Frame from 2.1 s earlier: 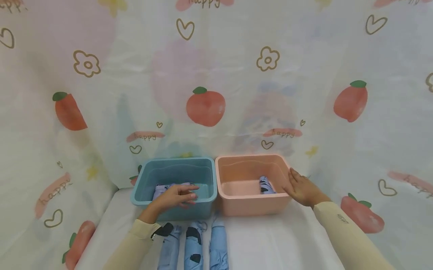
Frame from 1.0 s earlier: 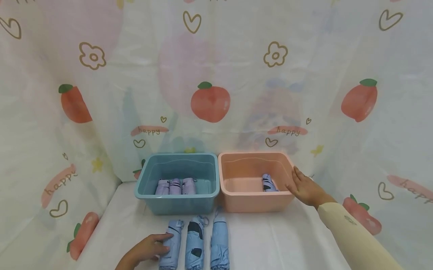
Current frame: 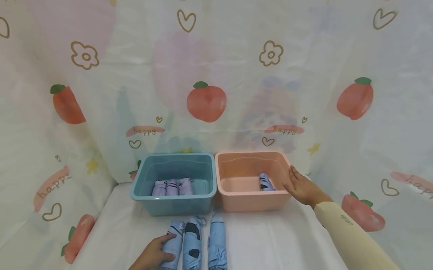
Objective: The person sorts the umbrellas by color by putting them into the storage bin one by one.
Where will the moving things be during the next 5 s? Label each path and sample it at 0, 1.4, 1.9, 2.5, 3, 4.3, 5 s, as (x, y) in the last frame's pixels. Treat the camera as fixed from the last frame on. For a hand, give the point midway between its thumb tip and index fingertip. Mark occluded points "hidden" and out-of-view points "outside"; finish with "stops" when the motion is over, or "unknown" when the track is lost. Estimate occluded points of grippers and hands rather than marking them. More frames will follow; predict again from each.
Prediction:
light blue folded umbrella with thin dark stripes: (173, 245) (193, 226) (206, 227) (223, 202) (232, 180) (240, 178) (242, 181)
left hand: (184, 245) (203, 223) (215, 226) (232, 203) (242, 178) (250, 180) (252, 185)

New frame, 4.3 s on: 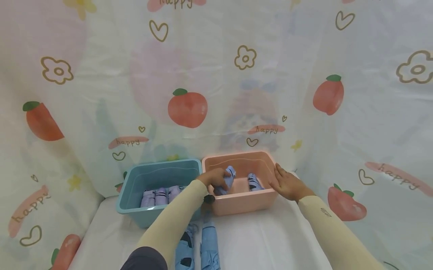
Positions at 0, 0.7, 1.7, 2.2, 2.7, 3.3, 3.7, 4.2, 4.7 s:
light blue folded umbrella with thin dark stripes: (227, 180) (230, 182) (235, 183) (232, 184) (237, 185) (242, 186) (246, 186) (242, 187) (242, 187)

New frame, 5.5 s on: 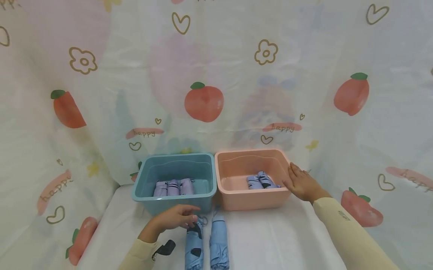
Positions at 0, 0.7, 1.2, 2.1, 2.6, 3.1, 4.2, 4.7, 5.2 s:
blue folded umbrella with black patches: (194, 245) (194, 245) (195, 244) (197, 242) (198, 240) (201, 224) (213, 185) (223, 171) (232, 168)
left hand: (206, 213) (195, 241) (199, 234) (205, 231) (205, 227) (208, 209) (224, 173) (236, 161) (244, 158)

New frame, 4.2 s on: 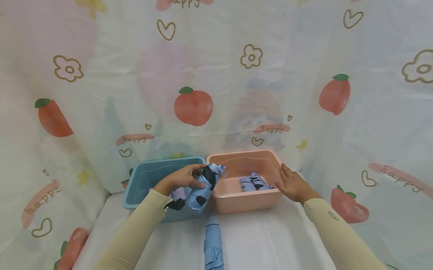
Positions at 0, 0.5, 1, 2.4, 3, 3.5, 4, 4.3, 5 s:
blue folded umbrella with black patches: (204, 187) (214, 173) (222, 170) (228, 182) hidden hidden (240, 185) (241, 186) (237, 183)
left hand: (215, 175) (227, 163) (234, 160) (237, 179) unknown

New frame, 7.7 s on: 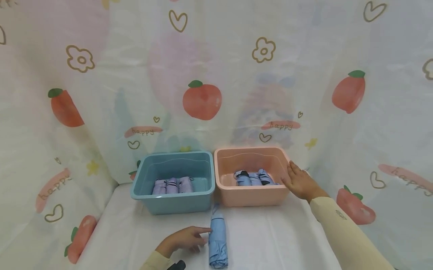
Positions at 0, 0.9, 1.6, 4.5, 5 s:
plain blue folded umbrella: (218, 241) (223, 238) (227, 188) hidden (235, 179)
left hand: (217, 235) (236, 234) (239, 189) unknown

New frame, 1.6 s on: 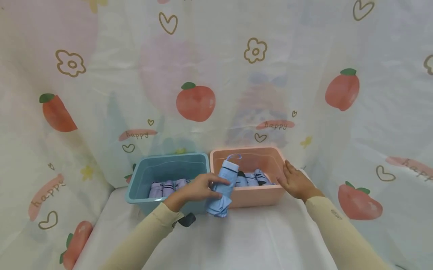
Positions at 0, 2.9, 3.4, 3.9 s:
plain blue folded umbrella: (223, 189) hidden (232, 180) (232, 180)

